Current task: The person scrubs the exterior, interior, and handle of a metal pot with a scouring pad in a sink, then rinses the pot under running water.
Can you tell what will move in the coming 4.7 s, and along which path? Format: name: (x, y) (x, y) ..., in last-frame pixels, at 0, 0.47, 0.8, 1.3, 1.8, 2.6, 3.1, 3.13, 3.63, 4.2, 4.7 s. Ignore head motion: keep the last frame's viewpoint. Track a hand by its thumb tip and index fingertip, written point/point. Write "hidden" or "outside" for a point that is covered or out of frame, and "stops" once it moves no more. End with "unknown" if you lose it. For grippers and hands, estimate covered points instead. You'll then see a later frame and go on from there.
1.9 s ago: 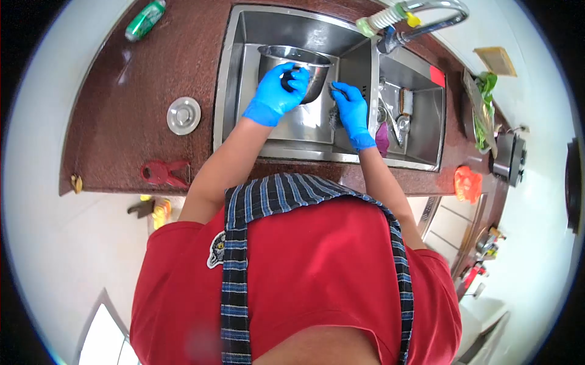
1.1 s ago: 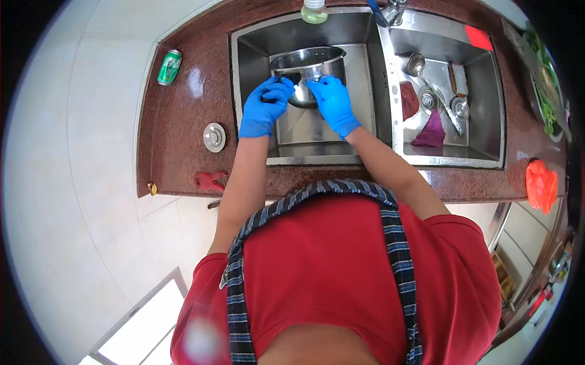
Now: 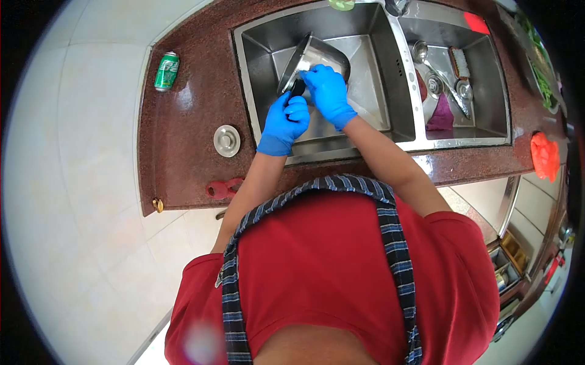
steel pot with black handle: (315, 66) (314, 67) (310, 66) (308, 65) (308, 65) (298, 64) (296, 63) (296, 64) (280, 69) (302, 77) (308, 74)
steel wool scouring pad: hidden hidden (312, 90) hidden hidden (300, 80) (320, 96) (322, 97) (340, 112) (350, 112) (352, 110)
left hand: (290, 93)/(286, 102) (289, 96)/(285, 104) (288, 94)/(286, 103) (287, 95)/(286, 105) (288, 100)/(287, 110) (287, 94)/(286, 101) (285, 97)/(288, 104) (283, 99)/(287, 105) (297, 82)/(299, 91) (331, 102)/(328, 104) (313, 89)/(325, 95)
right hand: (311, 82)/(305, 78) (301, 78)/(301, 77) (311, 85)/(310, 85) (301, 82)/(304, 81) (300, 83)/(302, 83) (303, 82)/(304, 84) (282, 76)/(285, 76) (283, 77)/(285, 76) (323, 89)/(321, 87) (331, 85)/(330, 81) (337, 86)/(335, 83)

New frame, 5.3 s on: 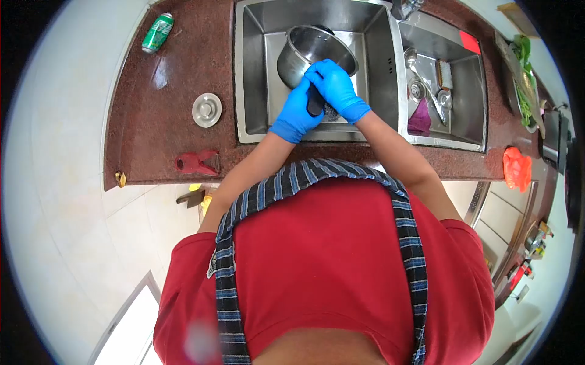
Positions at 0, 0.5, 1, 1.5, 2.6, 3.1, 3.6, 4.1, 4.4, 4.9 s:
steel pot with black handle: (315, 57) (316, 56) (318, 60) (329, 63) (319, 62) (323, 62) (325, 64) (329, 61) stops
steel wool scouring pad: (331, 112) (324, 119) (341, 111) hidden (359, 81) (323, 69) (315, 77) (306, 85) (322, 69) (330, 65)
left hand: (327, 106)/(324, 79) (298, 79)/(316, 78) (303, 84)/(318, 92) (306, 87)/(317, 96) (309, 103)/(307, 102) (304, 99)/(301, 92) (303, 96)/(298, 86) (302, 50)/(309, 33) (305, 48)/(317, 33) (308, 49)/(321, 34)
right hand: (308, 78)/(310, 76) (304, 87)/(305, 84) (337, 88)/(335, 79) (321, 91)/(321, 88) (361, 55)/(359, 53) (324, 92)/(327, 94) (304, 87)/(304, 88) (305, 82)/(302, 84) (324, 73)/(324, 69) (321, 82)/(322, 78)

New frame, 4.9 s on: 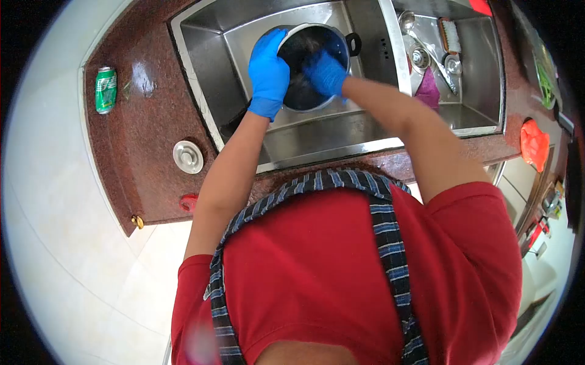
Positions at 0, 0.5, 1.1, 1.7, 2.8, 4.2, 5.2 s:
steel pot with black handle: (309, 67) (303, 66) (298, 61) (299, 69) (305, 67) (300, 65) (312, 66)
steel wool scouring pad: (309, 52) hidden hidden (309, 84) hidden hidden (290, 73)
left hand: (273, 55)/(283, 31) (280, 59)/(291, 35) (259, 61)/(263, 36) (259, 78)/(254, 57) (266, 74)/(259, 57) (309, 109)/(310, 106) (313, 127)/(309, 119)
right hand: (304, 76)/(304, 68) (280, 92)/(275, 87) (266, 92)/(269, 90) (310, 94)/(314, 86) (286, 81)/(284, 78) (328, 65)/(315, 52) (289, 68)/(285, 69)

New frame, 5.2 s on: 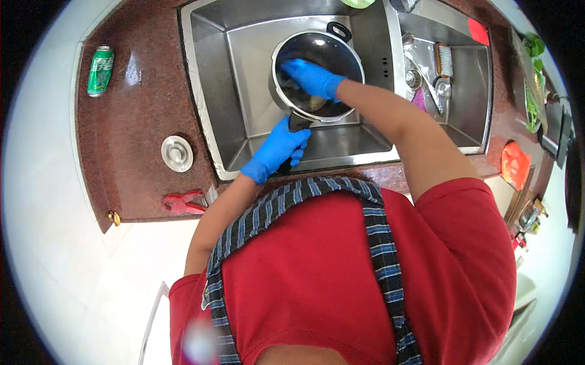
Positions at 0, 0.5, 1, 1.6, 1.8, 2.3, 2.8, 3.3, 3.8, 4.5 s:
steel pot with black handle: (316, 76) (320, 75) (326, 78) (326, 75) (326, 76) (313, 88) (307, 94) (319, 83) (304, 77) (298, 73)
steel wool scouring pad: (289, 80) (309, 100) (309, 67) (298, 72) (313, 88) (338, 78) (375, 94) (350, 90) (347, 98) (344, 109)
left hand: (311, 136)/(306, 127) (314, 134)/(309, 127) (318, 137)/(311, 124) (320, 135)/(312, 125) (321, 133)/(314, 123) (299, 135)/(293, 132) (300, 135)/(294, 137) (310, 134)/(302, 118) (297, 134)/(291, 126) (272, 126)/(268, 113)
right hand: (289, 75)/(285, 75) (315, 102)/(307, 93) (297, 80)/(292, 80) (297, 74)/(293, 74) (321, 80)/(319, 78) (347, 77)/(333, 73) (380, 97)/(371, 91) (330, 104)/(329, 98) (339, 59)/(331, 58) (351, 95)/(344, 89)

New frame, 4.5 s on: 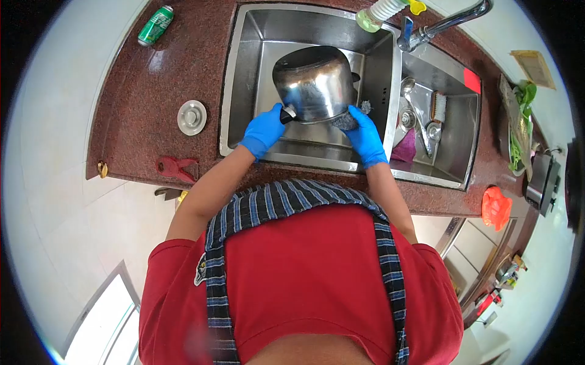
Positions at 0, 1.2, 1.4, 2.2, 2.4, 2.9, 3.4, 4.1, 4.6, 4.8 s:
steel pot with black handle: (314, 85) (320, 109) (323, 111) (323, 111) stops
steel wool scouring pad: (344, 120) (334, 88) hidden hidden hidden hidden hidden (316, 92) (329, 100) (334, 101)
left hand: (280, 123)/(279, 112) (275, 132)/(280, 121) (276, 131)/(279, 125) (277, 127)/(276, 123) (275, 129)/(276, 123) (277, 133)/(275, 128) (274, 134)/(274, 127) stops
right hand: (352, 109)/(347, 105) (336, 88)/(335, 80) (303, 115)/(295, 107) (304, 99)/(295, 92) (292, 94)/(287, 87) (306, 88)/(301, 80) (319, 106)/(315, 92) (317, 88)/(315, 75) (330, 103)/(332, 90) (285, 110)/(280, 101)

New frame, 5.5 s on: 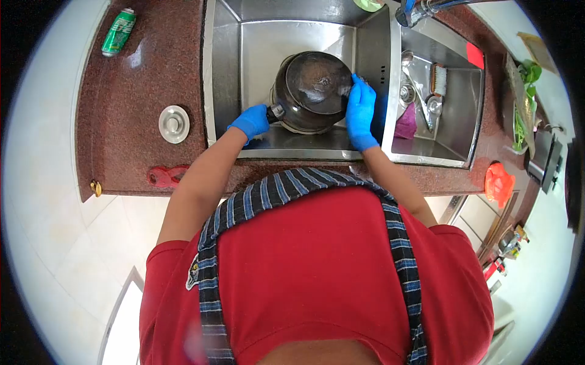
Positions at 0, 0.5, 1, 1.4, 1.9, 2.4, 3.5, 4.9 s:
steel pot with black handle: (313, 91) (312, 92) (313, 89) (289, 73) (315, 75) (308, 74) (306, 75) (320, 72)
steel wool scouring pad: (346, 90) (299, 56) (362, 78) (378, 71) (346, 54) (319, 42) (298, 52) (356, 47)
left hand: (265, 122)/(264, 116) (263, 123)/(262, 117) (272, 134)/(268, 129) (282, 123)/(273, 129) (306, 124)/(298, 128) (303, 124)/(295, 126) (308, 121)/(301, 128) (305, 98)/(309, 104)
right hand: (353, 86)/(353, 78) (297, 50)/(294, 47) (367, 74)/(364, 57) (392, 79)/(386, 49) (281, 84)/(273, 65) (323, 37)/(320, 33) (303, 59)/(299, 48) (354, 50)/(349, 38)

